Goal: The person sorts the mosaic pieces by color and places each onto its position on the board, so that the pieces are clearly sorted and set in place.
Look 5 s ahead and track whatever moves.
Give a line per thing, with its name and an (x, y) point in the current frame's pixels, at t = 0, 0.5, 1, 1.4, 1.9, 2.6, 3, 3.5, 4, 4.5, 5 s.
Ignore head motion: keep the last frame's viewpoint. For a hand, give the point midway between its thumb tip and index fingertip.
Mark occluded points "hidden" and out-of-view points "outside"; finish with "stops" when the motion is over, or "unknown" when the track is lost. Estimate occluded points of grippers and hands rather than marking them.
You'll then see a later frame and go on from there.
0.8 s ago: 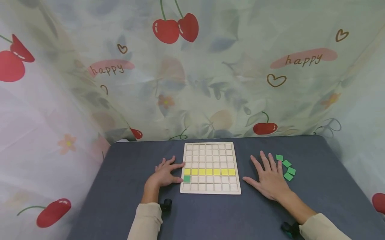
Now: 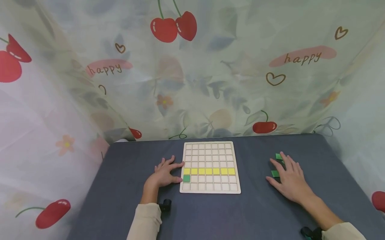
green square mosaic tile: (275, 173) (275, 173) (276, 174) (272, 172) (259, 166) (238, 166) (228, 168) (217, 171) (205, 174) (195, 177) (194, 178)
right hand: (265, 167) (270, 171) (270, 173) (264, 172) (254, 165) (236, 164) (227, 166) (216, 169) (205, 171) (196, 173) (194, 173)

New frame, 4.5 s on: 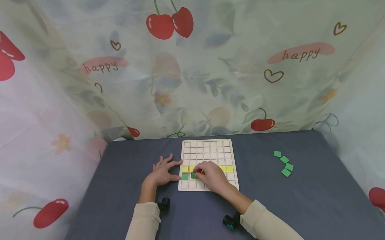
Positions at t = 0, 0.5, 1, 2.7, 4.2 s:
right hand: (194, 172) (192, 171) (193, 173) (216, 161) (254, 152)

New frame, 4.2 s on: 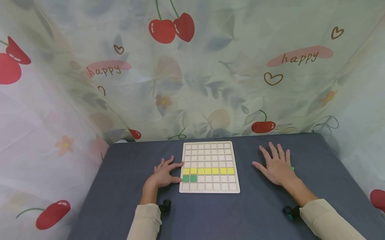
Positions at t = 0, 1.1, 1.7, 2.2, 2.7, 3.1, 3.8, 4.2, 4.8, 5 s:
green square mosaic tile: hidden (278, 156) (278, 157) (274, 157) (263, 157) (252, 158) (236, 163) (227, 166) (213, 170) (208, 173)
right hand: (255, 153) (271, 154) (273, 156) (269, 157) (259, 157) (249, 158) (234, 161) (225, 163) (211, 167) (207, 171)

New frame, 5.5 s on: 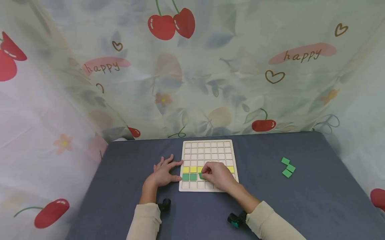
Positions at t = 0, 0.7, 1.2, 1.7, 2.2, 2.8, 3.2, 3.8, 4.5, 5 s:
right hand: (202, 173) (200, 175) (201, 171) (204, 164) (211, 161) (224, 159) (236, 157) (257, 156) (273, 153) (280, 158)

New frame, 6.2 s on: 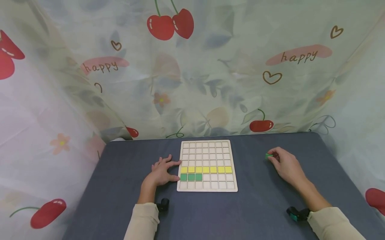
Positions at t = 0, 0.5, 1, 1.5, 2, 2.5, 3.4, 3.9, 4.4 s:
green square mosaic tile: (269, 156) (254, 156) (237, 159) (223, 166) (210, 173) (206, 176) stops
right hand: (265, 155) (252, 154) (236, 157) (223, 164) (210, 170) (206, 174) (206, 176) (206, 167) (215, 160)

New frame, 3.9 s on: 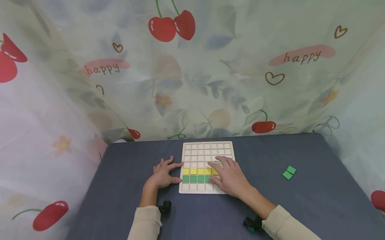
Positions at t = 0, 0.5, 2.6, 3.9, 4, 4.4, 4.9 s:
green square mosaic tile: (292, 170) (292, 170) (292, 170) (292, 170) (290, 169) (281, 166) (265, 163)
right hand: (208, 169) (217, 162) (278, 157) (284, 168) (282, 168) (274, 165) (259, 162)

